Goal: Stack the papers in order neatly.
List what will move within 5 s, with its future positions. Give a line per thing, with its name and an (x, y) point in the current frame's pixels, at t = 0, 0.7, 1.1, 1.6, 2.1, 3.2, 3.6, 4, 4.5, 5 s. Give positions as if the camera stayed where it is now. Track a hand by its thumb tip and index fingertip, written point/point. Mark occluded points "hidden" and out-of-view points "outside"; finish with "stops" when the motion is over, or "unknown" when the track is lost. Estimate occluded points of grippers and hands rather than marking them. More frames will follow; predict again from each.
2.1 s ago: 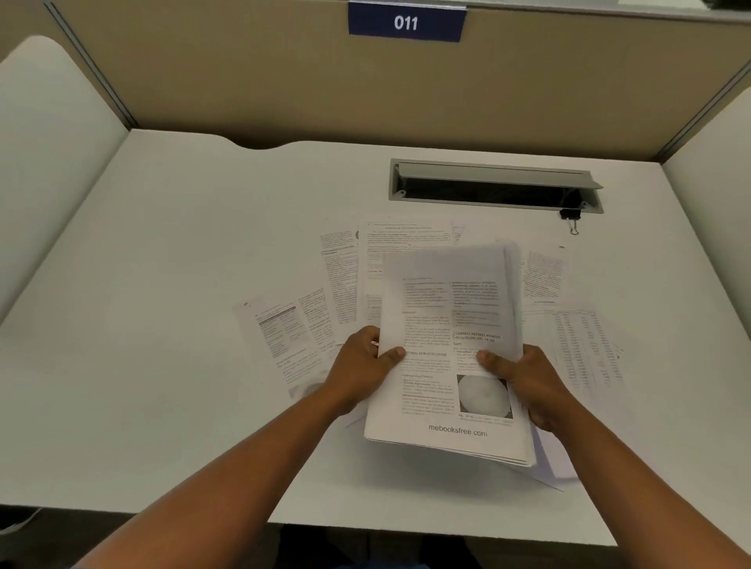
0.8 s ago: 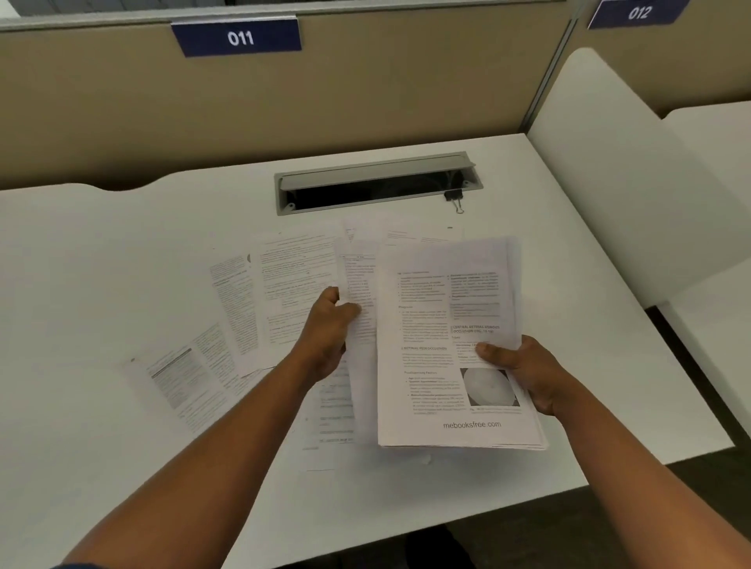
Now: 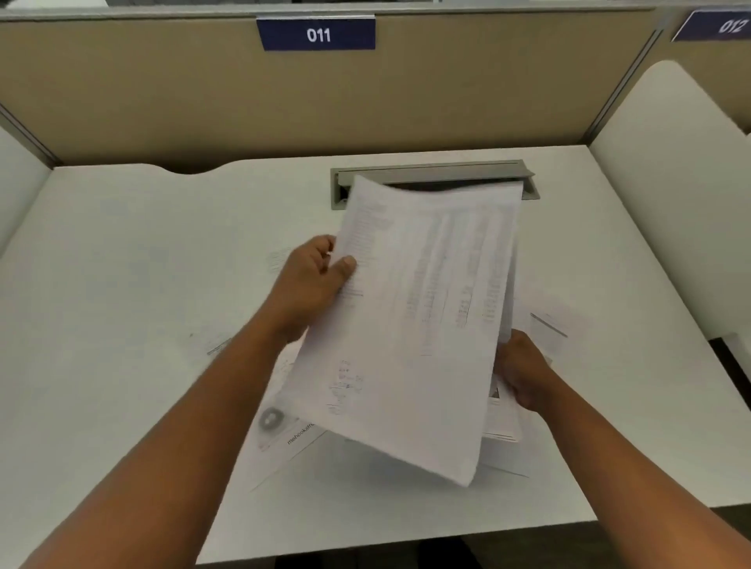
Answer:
stack of printed papers: (505, 417) (412, 353) (419, 359) (416, 363) (415, 366) (413, 376) (410, 372) (411, 377) (411, 387) (404, 389)
sheet with number table and handwriting: (411, 323) (408, 346) (416, 354) (412, 361) (410, 361) (410, 372) (407, 372) (408, 377) (407, 390) (400, 393)
left hand: (350, 257)/(353, 254) (357, 308)/(341, 314) (366, 319)/(348, 274) (361, 322)/(341, 277) (360, 320)/(343, 279) (359, 331)/(341, 287) (360, 328)/(343, 280) (359, 335)/(346, 284) (335, 271)/(352, 255) (317, 266)/(329, 280)
right hand: (467, 337)/(461, 335) (440, 353)/(431, 343) (447, 355)/(440, 350) (444, 363)/(435, 355) (445, 363)/(436, 359) (444, 370)/(434, 367) (479, 334)/(442, 339) (445, 357)/(446, 339) (442, 364)/(437, 343) (428, 369)/(419, 347)

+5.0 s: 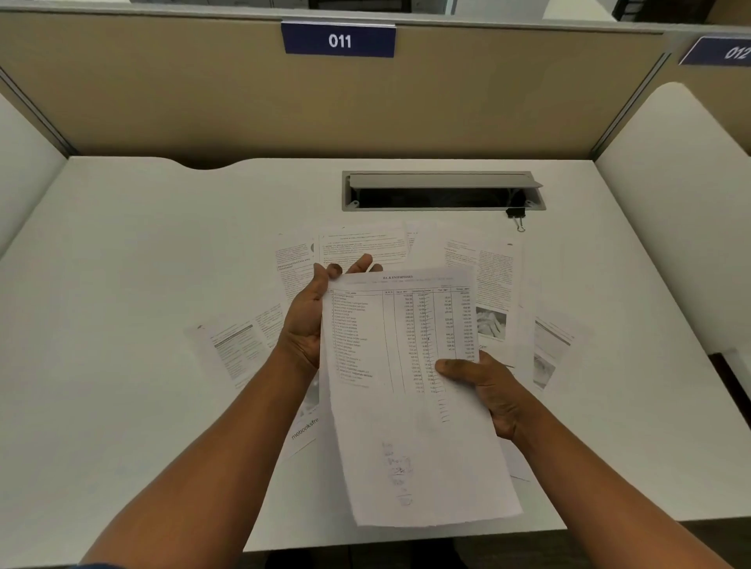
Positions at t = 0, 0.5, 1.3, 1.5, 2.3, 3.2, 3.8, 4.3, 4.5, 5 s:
stack of printed papers: (413, 387) (420, 380) (402, 349) (385, 356) (367, 351) (391, 360) (367, 364) (365, 368) (367, 367) (375, 361)
sheet with number table and handwriting: (413, 387) (424, 373) (402, 347) (385, 354) (366, 349) (412, 299) (419, 300) (423, 304) (431, 308) hidden
sheet with two eye photos: (258, 358) (258, 358) (258, 358) (255, 373) (205, 337) (316, 351) (330, 362) (340, 369) (348, 365) (367, 357)
left hand: (332, 262)/(343, 276) (378, 324)/(384, 313) (306, 335)/(281, 327) (266, 353)/(202, 362) (196, 324)/(194, 315) (312, 330)/(281, 302) (320, 326)/(293, 291) (323, 331)/(315, 322) (328, 326)/(323, 320) (336, 325)/(329, 315)
right hand: (437, 368)/(428, 347) (447, 357)/(447, 345) (422, 348)/(424, 334) (404, 354)/(406, 342) (385, 347)/(387, 332) (379, 344)/(376, 339) (383, 358)/(378, 352) (388, 364)/(381, 355) (392, 365)/(385, 354) (416, 344)/(405, 333)

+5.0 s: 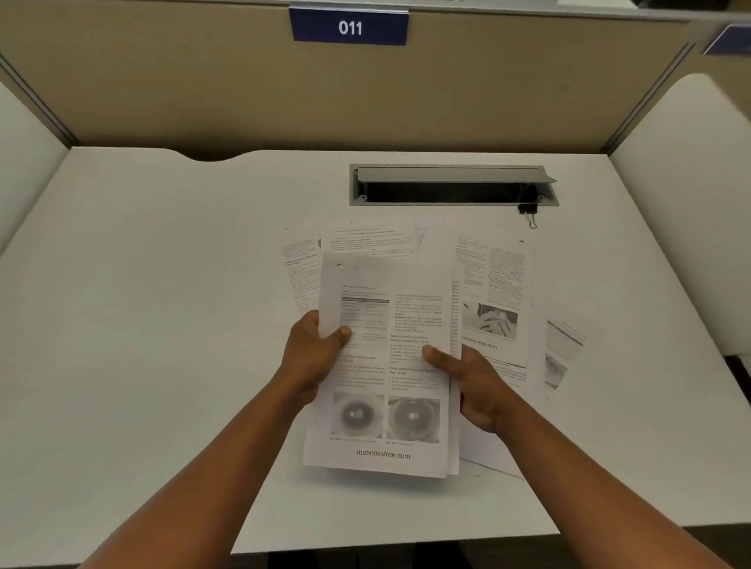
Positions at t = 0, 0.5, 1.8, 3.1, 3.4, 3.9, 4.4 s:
stack of printed papers: (386, 361) (514, 364) (520, 373) (463, 383) (450, 370) (409, 364) (402, 365)
sheet with two eye photos: (383, 361) (511, 363) (517, 372) (432, 452) (481, 437) hidden hidden
sheets with surgery photos: (489, 303) (489, 303) (455, 227) (396, 340) (387, 357) (390, 361) (393, 364)
left hand: (347, 324)/(339, 314) (411, 300)/(393, 283) (402, 233)/(398, 220) (353, 292)/(336, 282) (347, 313)/(336, 288) (343, 296)/(343, 291) (338, 288)/(348, 294)
right hand: (429, 345)/(418, 334) (538, 371)/(535, 358) (547, 379)/(545, 368) (451, 346)/(447, 337) (454, 343)/(450, 335) (445, 353)/(440, 349) (441, 358)/(437, 359)

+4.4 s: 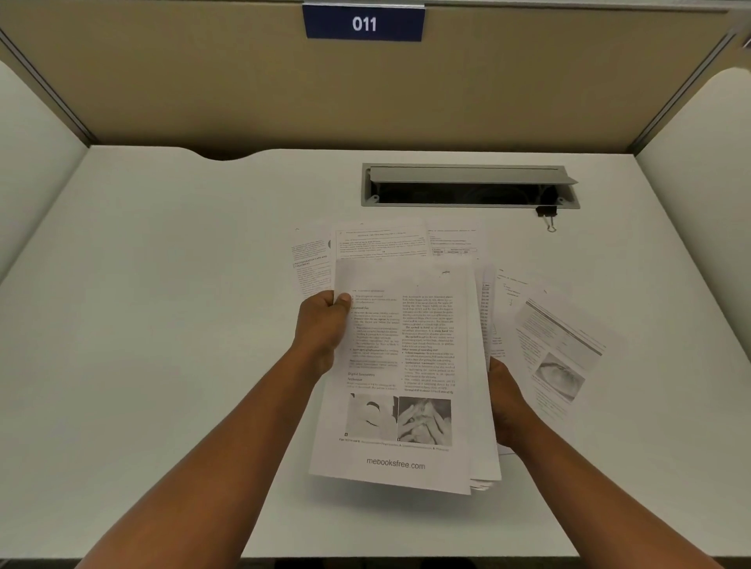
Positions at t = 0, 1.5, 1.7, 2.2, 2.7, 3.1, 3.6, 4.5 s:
stack of printed papers: (408, 373) (404, 386) (404, 384) (406, 383) (413, 381) (427, 380) (407, 394) (418, 400)
sheets with surgery photos: (399, 373) (397, 386) (398, 384) (401, 384) (411, 382) (427, 380) (407, 394) (419, 400)
left hand: (345, 292)/(355, 298) (352, 297)/(359, 303) (353, 296)/(353, 295) (349, 298)/(341, 295) (355, 292)/(363, 293) (361, 296)/(369, 287) (334, 283)/(353, 277) (356, 296)/(360, 291)
right hand: (449, 366)/(445, 367) (437, 377)/(431, 364) (437, 376)/(430, 361) (440, 380)/(432, 366) (464, 358)/(443, 356) (463, 359)/(458, 340) (445, 366)/(437, 346) (452, 378)/(441, 363)

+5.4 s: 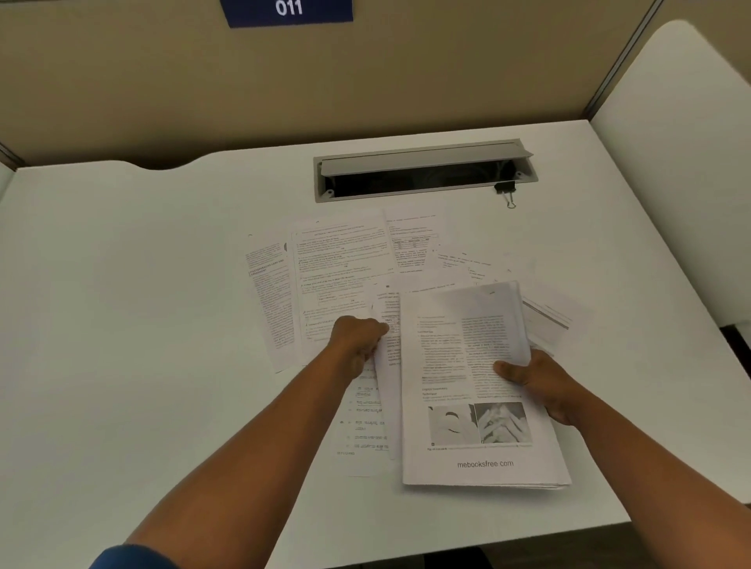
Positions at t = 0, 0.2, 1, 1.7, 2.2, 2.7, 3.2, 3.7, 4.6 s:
stack of printed papers: (472, 381) (472, 383) (427, 323) (392, 304) (381, 297) (378, 301) (377, 292) (392, 303) (352, 366)
sheets with surgery photos: (472, 381) (472, 383) (427, 323) (392, 304) (381, 297) (378, 301) (377, 292) (392, 303) hidden
text sheet with small table: (391, 358) (392, 361) (316, 295) (293, 278) (279, 273) (279, 275) (235, 241) (175, 215) (314, 373)
single-column text sheet: (343, 279) (343, 279) (331, 248) (322, 223) (286, 216) (285, 215) (261, 170) (244, 86) hidden
two-column text sheet: (272, 296) (272, 296) (272, 296) (272, 296) (250, 250) (265, 243) (226, 194) (128, 105) hidden
left hand: (388, 327)/(381, 331) (402, 327)/(392, 331) (302, 272)/(305, 270) (312, 279)/(314, 269) (290, 269)/(280, 274) (289, 276)/(282, 273) (253, 233)/(252, 231) (209, 199)/(225, 192) (289, 321)/(295, 311)
right hand: (494, 366)/(489, 356) (493, 365)/(488, 356) (449, 307)/(446, 294) (408, 285)/(406, 278) (396, 276)/(395, 270) (394, 278)/(394, 274) (394, 271)/(395, 266) (382, 280)/(379, 272) (369, 333)/(363, 327)

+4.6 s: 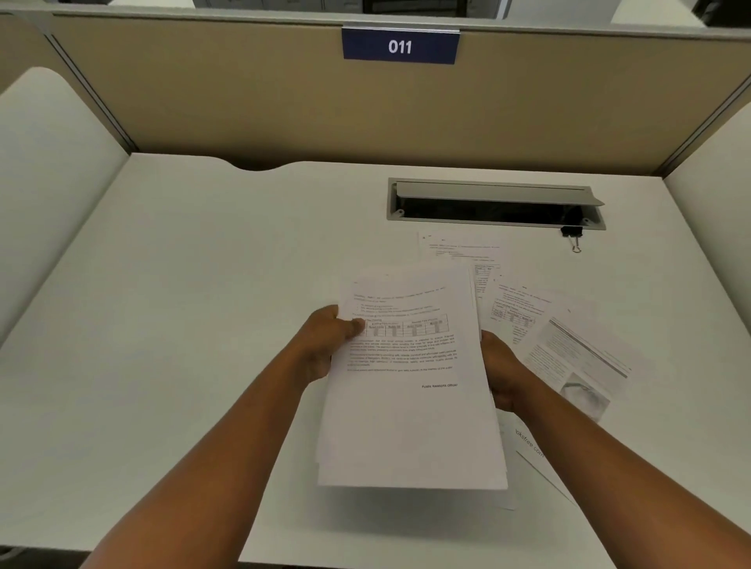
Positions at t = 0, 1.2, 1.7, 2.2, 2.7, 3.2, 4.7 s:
stack of printed papers: (415, 378) (414, 385) (413, 387) (413, 388) (412, 390) (412, 389) (411, 397)
text sheet with small table: (411, 375) (411, 380) (409, 384) (407, 386) (405, 388) (400, 377) (411, 396)
left hand: (361, 325)/(366, 317) (371, 314)/(339, 290) (355, 317)/(346, 309) (352, 309)/(344, 320) (353, 307)/(344, 320) (334, 300)/(333, 314) (336, 315)/(339, 325)
right hand: (438, 349)/(432, 343) (437, 369)/(430, 353) (438, 368)/(428, 357) (442, 365)/(432, 360) (442, 368)/(432, 363) (441, 372)/(432, 363) (436, 384)/(429, 376)

